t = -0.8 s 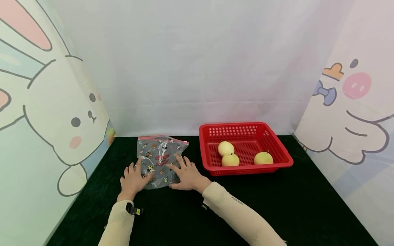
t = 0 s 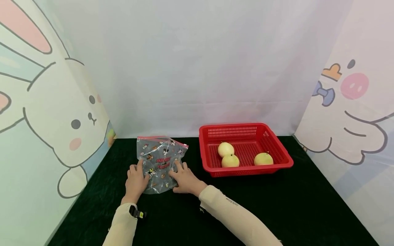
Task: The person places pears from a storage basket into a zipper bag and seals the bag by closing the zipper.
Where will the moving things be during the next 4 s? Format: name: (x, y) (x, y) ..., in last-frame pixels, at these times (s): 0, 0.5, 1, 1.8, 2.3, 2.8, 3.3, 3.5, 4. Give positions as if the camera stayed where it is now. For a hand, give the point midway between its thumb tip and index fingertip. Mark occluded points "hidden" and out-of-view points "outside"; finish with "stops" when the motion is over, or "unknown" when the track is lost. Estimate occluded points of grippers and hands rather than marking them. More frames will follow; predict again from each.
clear cartoon-print zipper bag: (160, 164) (154, 150) (162, 147) (178, 152) (179, 157) (177, 147) (179, 158) (180, 161) (180, 163)
left hand: (141, 168) (132, 156) (138, 153) (153, 163) (152, 167) (147, 168) (159, 155) (171, 159) (166, 160)
right hand: (169, 185) (168, 175) (177, 160) (193, 125) (193, 131) (190, 137) (191, 156) (191, 162) (192, 166)

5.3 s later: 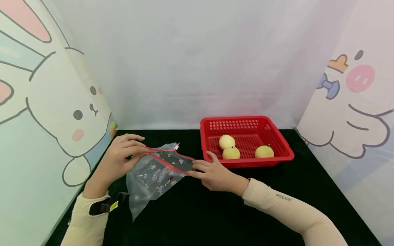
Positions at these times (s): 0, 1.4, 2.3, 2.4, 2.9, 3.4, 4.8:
yellow pear: (231, 154) (231, 154) (231, 154) (231, 154) (229, 153) (230, 152) (211, 153)
left hand: (146, 156) (170, 165) (172, 166) (172, 166) (175, 166) (173, 166) (174, 162)
right hand: (194, 179) (193, 192) (224, 152) (226, 153) (229, 154) (230, 153) (212, 157)

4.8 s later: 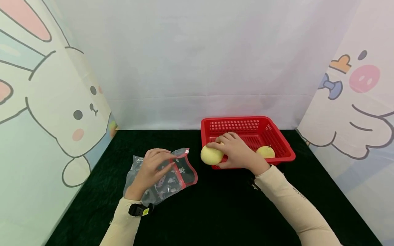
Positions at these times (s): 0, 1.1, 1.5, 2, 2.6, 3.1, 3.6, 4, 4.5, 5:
yellow pear: (212, 155) (183, 174) (182, 176) (182, 177) (160, 170) (160, 180) stops
right hand: (213, 158) (183, 178) (182, 181) (183, 182) (182, 179) (184, 178) (197, 165) (212, 151) (222, 146) (228, 143)

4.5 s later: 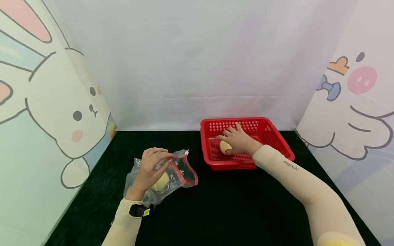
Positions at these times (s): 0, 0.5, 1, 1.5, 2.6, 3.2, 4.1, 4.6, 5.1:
yellow pear: (227, 146) (228, 146) (228, 146) (227, 146) (226, 148) (226, 143) (222, 138) (218, 140) (209, 150)
right hand: (221, 147) (228, 144) (229, 144) (228, 146) (225, 148) (227, 144) (225, 139) (220, 141) (211, 151)

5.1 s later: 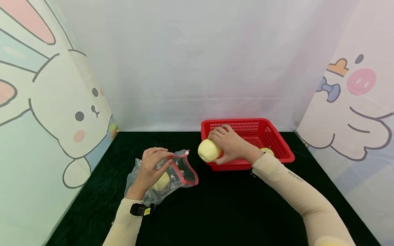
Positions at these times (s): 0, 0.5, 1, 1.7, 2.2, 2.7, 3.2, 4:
yellow pear: (161, 181) (161, 181) (161, 181) (161, 181) (159, 180) (154, 175) stops
yellow pear: (209, 150) (198, 163) (188, 171) (183, 180) (181, 181) (168, 178) (163, 177) (167, 178)
left hand: (171, 160) (171, 160) (172, 161) (171, 162) (168, 160) (163, 157) (158, 154) (158, 150)
right hand: (211, 151) (200, 163) (188, 173) (183, 182) (181, 183) (179, 180) (179, 176) (182, 173)

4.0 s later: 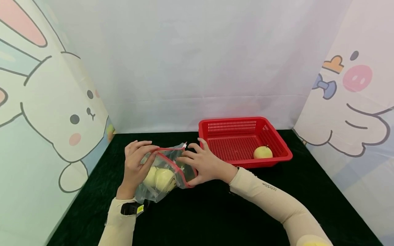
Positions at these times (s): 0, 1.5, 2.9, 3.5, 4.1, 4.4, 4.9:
yellow pear: (263, 153) (263, 153) (261, 153) (261, 152) (256, 143) (251, 140) (233, 145)
right hand: (180, 174) (211, 165) (259, 152) (259, 153) (256, 145) (251, 142) (233, 149)

